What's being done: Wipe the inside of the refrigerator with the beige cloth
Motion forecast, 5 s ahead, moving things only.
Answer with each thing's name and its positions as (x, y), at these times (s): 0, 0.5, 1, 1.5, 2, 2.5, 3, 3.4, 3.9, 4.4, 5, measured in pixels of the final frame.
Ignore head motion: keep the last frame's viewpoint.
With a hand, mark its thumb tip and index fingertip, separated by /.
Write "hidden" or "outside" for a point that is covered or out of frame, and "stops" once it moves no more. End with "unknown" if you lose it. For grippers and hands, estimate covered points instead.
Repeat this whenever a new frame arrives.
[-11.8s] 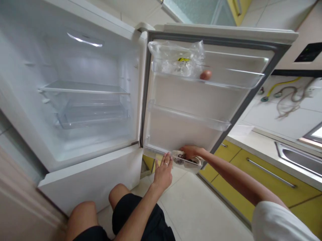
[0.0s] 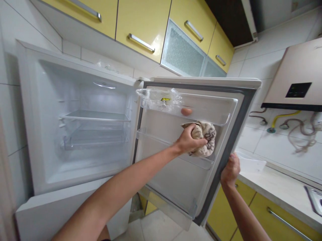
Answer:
beige patterned cloth: (202, 139) (145, 139) (111, 156) (114, 158) (129, 144) (212, 126) (197, 112) (160, 109) (151, 115) (168, 123) (198, 133)
left hand: (207, 142)/(199, 134) (145, 133)/(137, 128) (112, 155)/(103, 149) (108, 160)/(114, 145) (114, 155)/(117, 141) (152, 150)/(151, 134) (160, 145)/(160, 139) (159, 145)/(162, 137) (154, 146)/(162, 137) (151, 151)/(158, 137) (149, 151)/(157, 136)

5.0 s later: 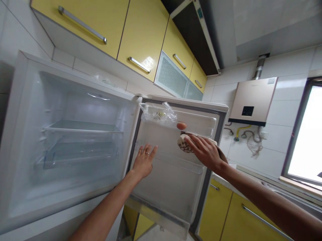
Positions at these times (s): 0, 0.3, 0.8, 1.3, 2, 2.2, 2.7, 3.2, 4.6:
beige patterned cloth: (194, 144) (223, 146) (221, 137) (206, 122) (213, 120) (228, 128) (221, 146) (216, 153) (133, 223)
left hand: (149, 162)/(156, 147) (148, 163)/(155, 147) (150, 163)/(156, 147) (153, 162)/(158, 148) (152, 162)/(158, 147) (152, 162)/(158, 147) (152, 162)/(158, 147) (154, 165)/(157, 148) outside
right hand: (195, 145)/(185, 137) (220, 148)/(233, 136) (219, 132)/(220, 119) (198, 121)/(189, 120) (214, 118)/(207, 110) (227, 126)/(228, 112) (219, 148)/(229, 136) (211, 154)/(227, 147) (133, 223)/(143, 211)

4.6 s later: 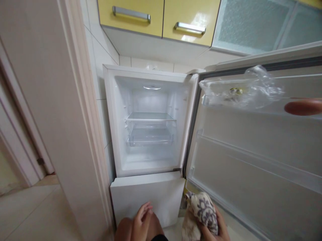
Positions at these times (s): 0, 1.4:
beige patterned cloth: (200, 214) (161, 173)
left hand: (152, 209)/(151, 204) (123, 157)/(118, 153)
right hand: (201, 216)/(209, 207) (160, 167)/(162, 161)

